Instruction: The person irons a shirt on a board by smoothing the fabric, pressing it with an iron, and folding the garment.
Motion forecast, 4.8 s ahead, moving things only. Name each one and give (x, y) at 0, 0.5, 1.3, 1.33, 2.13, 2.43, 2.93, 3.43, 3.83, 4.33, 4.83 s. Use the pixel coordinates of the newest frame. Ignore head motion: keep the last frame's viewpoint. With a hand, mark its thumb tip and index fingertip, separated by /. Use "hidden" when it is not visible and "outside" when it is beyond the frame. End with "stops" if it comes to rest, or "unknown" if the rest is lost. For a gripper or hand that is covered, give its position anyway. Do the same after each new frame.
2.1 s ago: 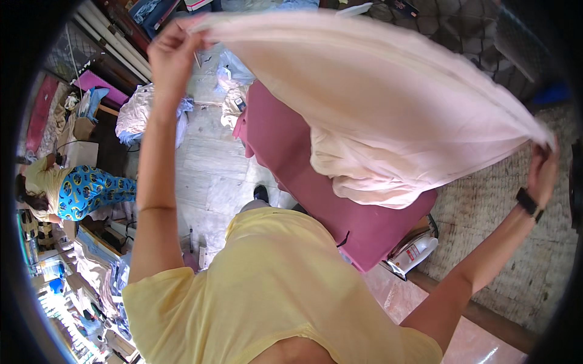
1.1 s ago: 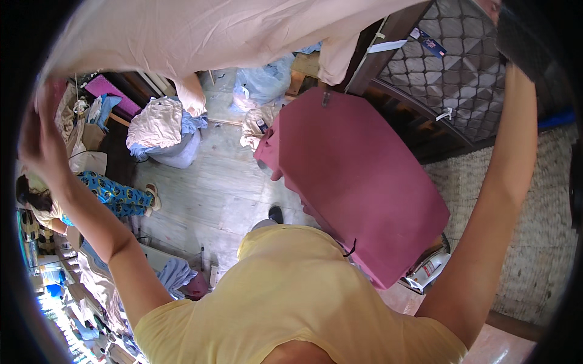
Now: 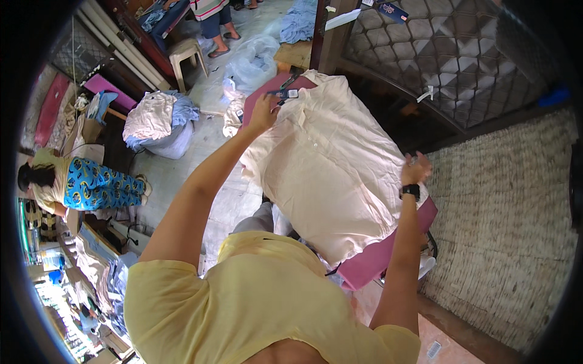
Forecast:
pale pink shirt: (328, 168) (314, 156) (330, 153) (333, 154) (329, 172) (333, 181) (324, 177) (319, 173) (320, 165) (327, 166) (326, 169)
left hand: (277, 109)/(276, 100) (290, 95)/(290, 89) (330, 98)/(337, 94) (329, 98)/(336, 94) (301, 70)/(304, 62) (254, 113)/(241, 102) (237, 136)/(234, 136) (240, 136)/(238, 138) (277, 92)/(275, 87) (313, 76)/(314, 73) (310, 132)/(318, 128)
right hand: (405, 156)/(416, 153) (325, 94)/(336, 87) (301, 123)/(305, 111) (305, 126)/(310, 114) (353, 249)/(360, 254) (354, 263)/(356, 268) (346, 266)/(347, 267) (342, 273)/(341, 280) (344, 248)/(357, 248) (315, 246)/(327, 246) (337, 177)/(346, 174)

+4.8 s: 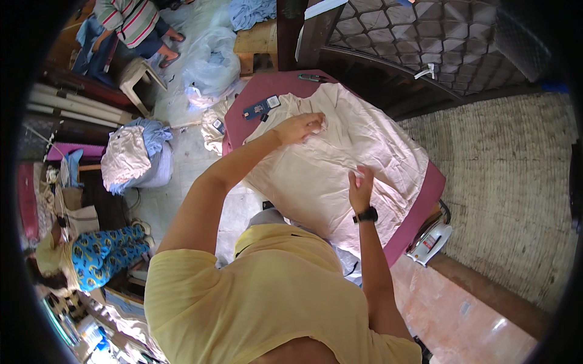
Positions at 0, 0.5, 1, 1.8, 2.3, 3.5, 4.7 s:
pale pink shirt: (337, 168) (331, 169) (331, 164) (335, 163) (338, 158) stops
small dark thread snips: (312, 78) (310, 79) (351, 81) (347, 165) (323, 155) (320, 155) (312, 151)
left hand: (310, 132)/(319, 126) (320, 135)/(329, 127) (292, 77)/(294, 75) (310, 154)/(312, 150) (306, 149)/(310, 146) (307, 150)/(310, 148) (298, 145)/(302, 142)
right hand: (350, 173)/(358, 167) (318, 88)/(321, 75) (358, 91)/(363, 87) (342, 155)/(345, 156) (319, 155)/(321, 152) (317, 155)/(319, 152) (310, 150)/(312, 148)

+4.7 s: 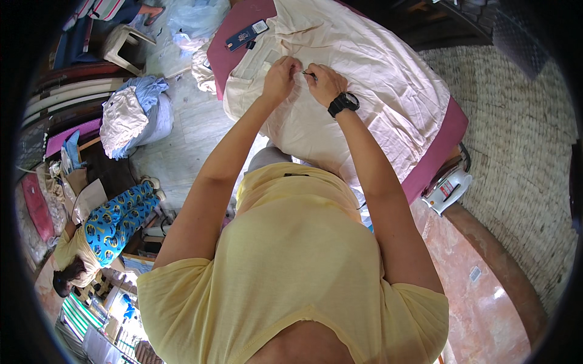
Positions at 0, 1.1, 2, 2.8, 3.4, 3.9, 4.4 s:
small dark thread snips: (311, 76) (309, 73) (299, 69) (283, 66) (275, 64) (280, 63) (275, 62)
left hand: (293, 71)/(297, 67) (287, 67)/(290, 61) (282, 68)/(288, 62) (263, 73)/(260, 65) (263, 71)/(258, 63) stops
right hand: (308, 76)/(310, 73) (304, 77)/(306, 67) (297, 70)/(301, 67) (276, 71)/(282, 64) (269, 68)/(277, 58) (272, 65)/(282, 53) (271, 67)/(280, 53)

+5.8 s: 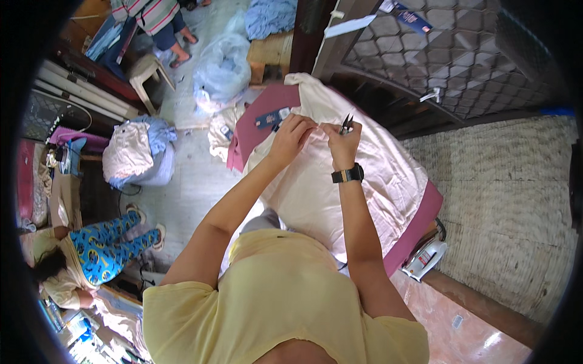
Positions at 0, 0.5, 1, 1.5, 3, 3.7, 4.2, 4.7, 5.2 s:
pale pink shirt: (332, 173) (337, 178) (338, 171) (336, 169) (329, 161) (357, 190) (364, 206) (369, 207) (368, 211)
small dark thread snips: (346, 125) (367, 99) (366, 95) (340, 94) hidden hidden hidden hidden hidden
left hand: (314, 131)/(313, 125) (332, 98)/(331, 91) (332, 55)/(328, 54) (331, 15)/(329, 12) (298, 100)/(297, 87) (385, 178)/(393, 181) (402, 212)/(407, 214) (400, 213)/(404, 215) (399, 218)/(403, 217)
right hand: (323, 125)/(343, 123) (343, 95)/(356, 93) (344, 87)/(353, 84) (322, 93)/(330, 90) (321, 98)/(322, 95) (381, 253)/(386, 254) (366, 262)/(370, 264) (361, 261)/(369, 262) (361, 266)/(368, 270)

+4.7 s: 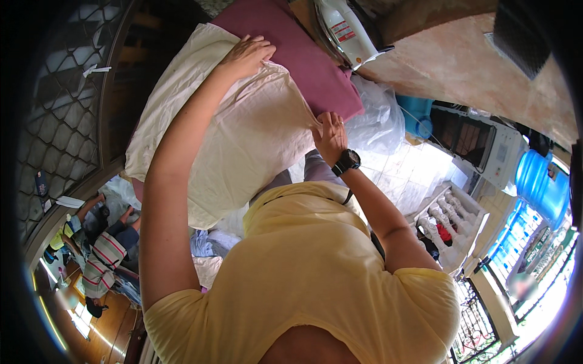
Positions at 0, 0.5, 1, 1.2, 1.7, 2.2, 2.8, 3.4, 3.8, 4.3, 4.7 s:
white clothes iron: (346, 33) (346, 33) (346, 33) (346, 33) (344, 36) (380, 139) (381, 167) (331, 147) (324, 134) (316, 116) (315, 109)
left hand: (260, 62)/(262, 58) (269, 62)/(267, 57) (279, 84)/(285, 72) (288, 96)/(293, 76) (305, 115)/(310, 93) (315, 123)/(323, 119) (329, 130)/(335, 125) (284, 56)/(286, 47) (268, 64)/(267, 55) (272, 62)/(269, 51) (274, 62)/(270, 51)
right hand: (317, 128)/(321, 120) (325, 128)/(336, 121) (296, 97)/(293, 85) (303, 102)/(301, 89) (318, 23)/(326, 11) (380, 112)/(389, 114) (382, 151)/(388, 158) (307, 158)/(329, 148) (306, 139)/(328, 137) (301, 117)/(322, 117) (302, 114)/(325, 111)

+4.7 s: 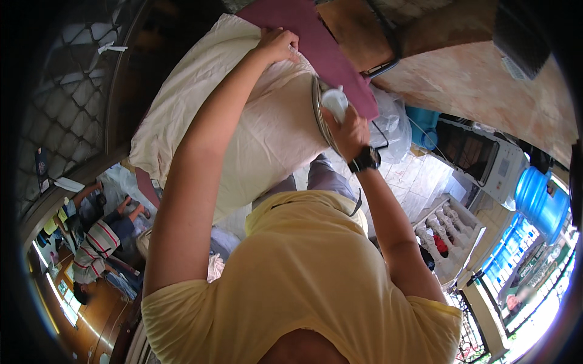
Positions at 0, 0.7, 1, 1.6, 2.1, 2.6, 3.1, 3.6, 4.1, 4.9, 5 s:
pale pink shirt: (241, 114) (228, 131) (230, 127) (224, 128) (226, 125) (230, 127) (215, 133) (216, 132) (226, 134) (233, 128) (231, 131)
white clothes iron: (334, 111) (327, 98) (318, 97) (305, 93) (227, 155) (298, 101) (217, 175) (197, 199) (226, 175) (231, 199) (257, 176)
left hand: (295, 60)/(292, 49) (199, 169)/(189, 169) (193, 209)/(188, 214) (184, 210)/(185, 211) (186, 206)/(186, 208) (183, 205)/(180, 207) (183, 201)/(185, 207) (185, 204)/(193, 198) (211, 211)/(212, 207) (200, 212)/(203, 209) (201, 212)/(203, 211)
right hand: (322, 114)/(343, 113) (314, 110)/(328, 90) (305, 114)/(313, 91) (295, 113)/(304, 92) (220, 180)/(227, 156) (289, 102)/(298, 100) (214, 195)/(213, 171) (197, 219)/(193, 198) (220, 183)/(218, 176) (224, 209)/(230, 202) (256, 187)/(255, 181)

